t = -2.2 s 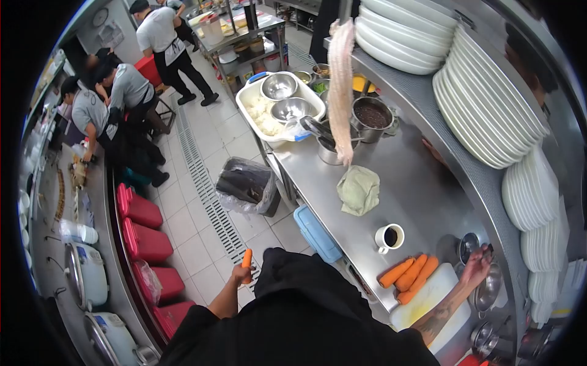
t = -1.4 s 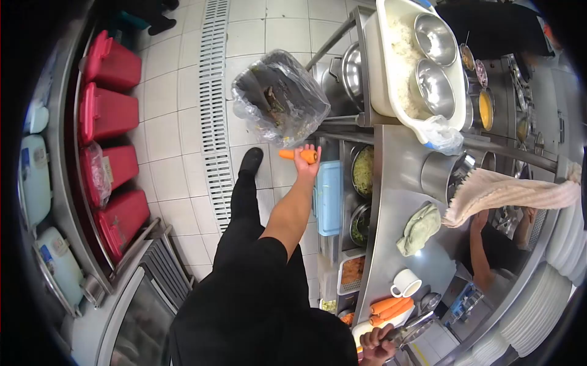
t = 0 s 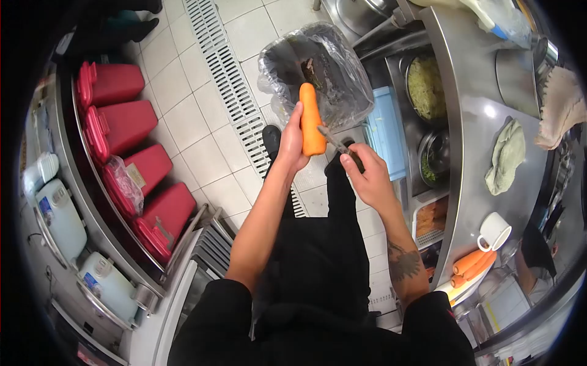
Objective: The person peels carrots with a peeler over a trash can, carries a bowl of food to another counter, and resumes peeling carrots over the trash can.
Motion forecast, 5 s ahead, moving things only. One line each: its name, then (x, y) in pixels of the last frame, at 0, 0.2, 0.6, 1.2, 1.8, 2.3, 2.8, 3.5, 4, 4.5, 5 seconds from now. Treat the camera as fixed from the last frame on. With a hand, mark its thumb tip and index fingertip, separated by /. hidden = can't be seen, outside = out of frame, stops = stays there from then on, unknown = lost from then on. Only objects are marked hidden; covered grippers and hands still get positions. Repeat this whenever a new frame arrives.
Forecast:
orange carrot: (311, 120) (309, 111) (314, 118) (296, 105) (297, 106) (295, 117) (294, 95) (294, 104) (293, 114) (292, 106) (292, 109)
black-handled vegetable peeler: (338, 146) (323, 145) (334, 112) (310, 120) (309, 119) (314, 83) (307, 110) (306, 116) (316, 87) (304, 114) (304, 116)
left hand: (296, 101)/(316, 111) (294, 94)/(316, 101) (297, 100)/(315, 106) (281, 89)/(299, 92) (284, 91)/(302, 96) (283, 101)/(300, 108) (281, 81)/(296, 84) (281, 89)/(296, 95) (282, 100)/(298, 105) (276, 94)/(291, 95) (278, 96)/(294, 100)
right hand: (346, 156)/(350, 149) (333, 153)/(339, 143) (339, 125)/(346, 115) (320, 125)/(326, 116) (319, 122)/(323, 119) (320, 85)/(323, 87) (316, 114)/(323, 108) (312, 118)/(315, 116) (321, 90)/(324, 95) (311, 116)/(317, 111) (313, 118)/(315, 116)

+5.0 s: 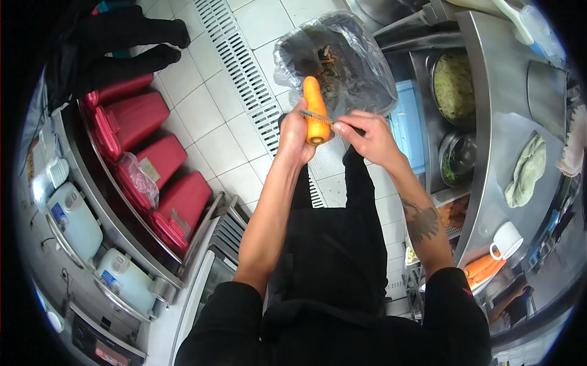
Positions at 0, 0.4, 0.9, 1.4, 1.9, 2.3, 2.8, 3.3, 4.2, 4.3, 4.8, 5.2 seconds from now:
orange carrot: (316, 110) (314, 121) (311, 110) (312, 120) (317, 136) (308, 114) (317, 126) (306, 119) (317, 126) (313, 119) (321, 122) (321, 127)
black-handled vegetable peeler: (329, 122) (334, 92) (330, 130) (327, 125) (326, 98) (327, 136) (325, 117) (326, 125) (336, 104) (334, 121) (329, 122) (338, 100)
left hand: (300, 97)/(317, 100) (305, 107)/(320, 113) (299, 100)/(313, 102) (300, 110)/(315, 109) (308, 121)/(322, 128) (296, 101)/(311, 104) (307, 112)/(322, 119) (294, 108)/(310, 110) (304, 114)/(321, 117) (300, 106)/(316, 109) (307, 107)/(324, 110) (310, 117)/(326, 118)
right hand: (339, 125)/(341, 120) (339, 95)/(342, 96) (336, 135)/(343, 126) (335, 127)/(337, 123) (330, 100)/(333, 106) (335, 142)/(342, 132) (330, 124)/(331, 119) (333, 130)/(339, 123) (342, 107)/(344, 105) (342, 126)/(348, 120) (334, 129)/(338, 124) (340, 106)/(346, 109)

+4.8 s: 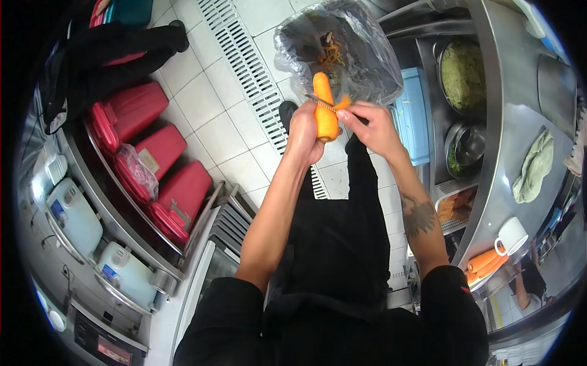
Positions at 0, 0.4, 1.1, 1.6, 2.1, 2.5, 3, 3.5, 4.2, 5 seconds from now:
orange carrot: (325, 107) (324, 113) (326, 123) (317, 107) (317, 107) (315, 115) (314, 106) (321, 123) (320, 112) (330, 121)
black-handled vegetable peeler: (333, 107) (342, 85) (333, 105) (342, 122) (332, 115) (340, 92) (334, 127) (341, 86) (333, 119) (344, 89)
left hand: (309, 91)/(327, 95) (312, 102)/(330, 103) (312, 108)/(331, 113) (300, 92)/(318, 93) (301, 92)/(318, 95) (306, 103)/(323, 102) (296, 91)/(314, 94) (309, 107)/(327, 112) (304, 99)/(321, 102) (316, 108)/(330, 108)
right hand: (339, 114)/(343, 110) (345, 91)/(350, 95) (337, 107)/(338, 105) (349, 127)/(356, 118) (337, 122)/(341, 115) (344, 96)/(346, 98) (341, 131)/(347, 124) (344, 89)/(350, 95) (338, 123)/(343, 119) (348, 92)/(353, 88)

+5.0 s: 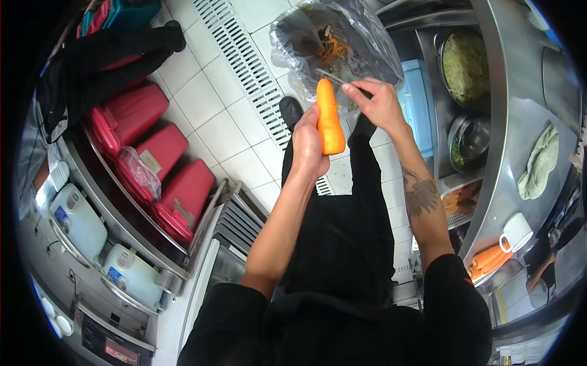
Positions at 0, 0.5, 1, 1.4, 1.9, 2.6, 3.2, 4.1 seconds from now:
orange carrot: (328, 117) (327, 117) (310, 105) (309, 105) (312, 115) (312, 95) (312, 114) (423, 189)
black-handled vegetable peeler: (342, 83) (336, 88) (336, 130) (330, 124) (321, 109) (327, 121) (323, 88) (498, 253)
left hand: (313, 104)/(328, 104) (311, 104)/(325, 101) (290, 96)/(310, 95) (291, 96)/(310, 97) (299, 104)/(320, 107) (293, 86)/(313, 87) (297, 102)/(315, 104) (481, 268)/(487, 240)
right hand: (346, 87)/(351, 83) (339, 95)/(344, 89) (345, 136)/(353, 127) (339, 129)/(346, 119) (328, 113)/(329, 109) (336, 126)/(345, 116) (326, 89)/(328, 88) (492, 270)/(488, 246)

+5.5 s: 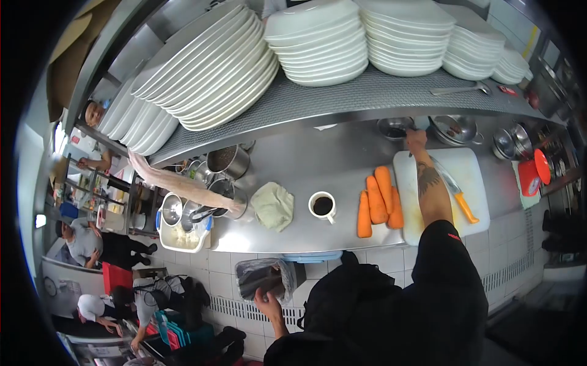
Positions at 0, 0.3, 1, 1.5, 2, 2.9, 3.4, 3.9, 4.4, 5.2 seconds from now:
black-handled vegetable peeler: hidden (442, 181) (453, 185) (460, 187) (425, 180) (427, 190) stops
small steel bowl: (395, 127) (426, 149) (506, 145) stops
left hand: (268, 291)/(259, 286) (290, 295)/(287, 290) (359, 276)/(357, 275) (412, 258)/(408, 249) (387, 279)/(380, 272) (355, 292)/(350, 288) (356, 309)/(354, 310) (358, 303)/(355, 303) stops
right hand: (408, 127)/(409, 132) (444, 158)/(442, 158) (516, 155)/(513, 156) (460, 192)/(462, 186) (435, 191)/(434, 183) (417, 213)/(422, 196) stops

